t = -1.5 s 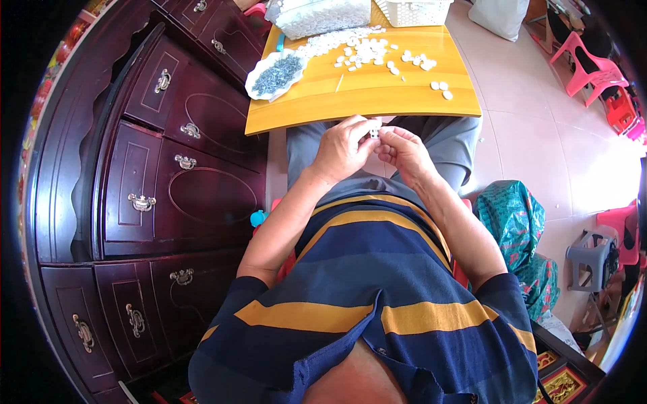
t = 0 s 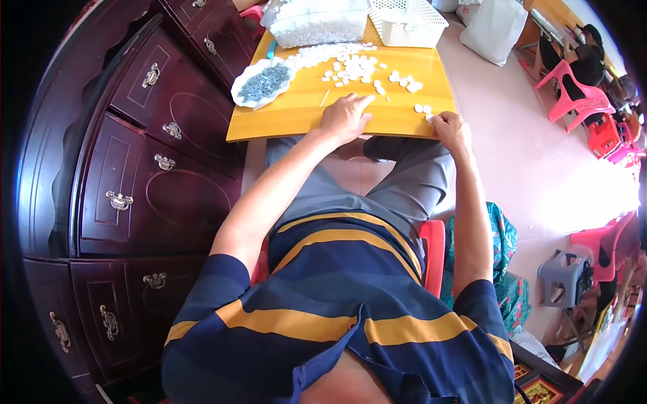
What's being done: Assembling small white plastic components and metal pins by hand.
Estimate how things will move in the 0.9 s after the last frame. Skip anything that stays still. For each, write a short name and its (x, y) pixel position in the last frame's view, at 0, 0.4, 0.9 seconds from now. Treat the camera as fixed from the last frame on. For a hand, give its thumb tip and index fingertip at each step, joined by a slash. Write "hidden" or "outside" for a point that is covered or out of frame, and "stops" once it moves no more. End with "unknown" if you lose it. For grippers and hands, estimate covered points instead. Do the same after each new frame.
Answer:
left hand: (370, 117)/(371, 97) (389, 113)/(388, 97) (373, 138)/(373, 127)
right hand: (435, 118)/(436, 123) (443, 110)/(444, 117) (428, 110)/(430, 111)

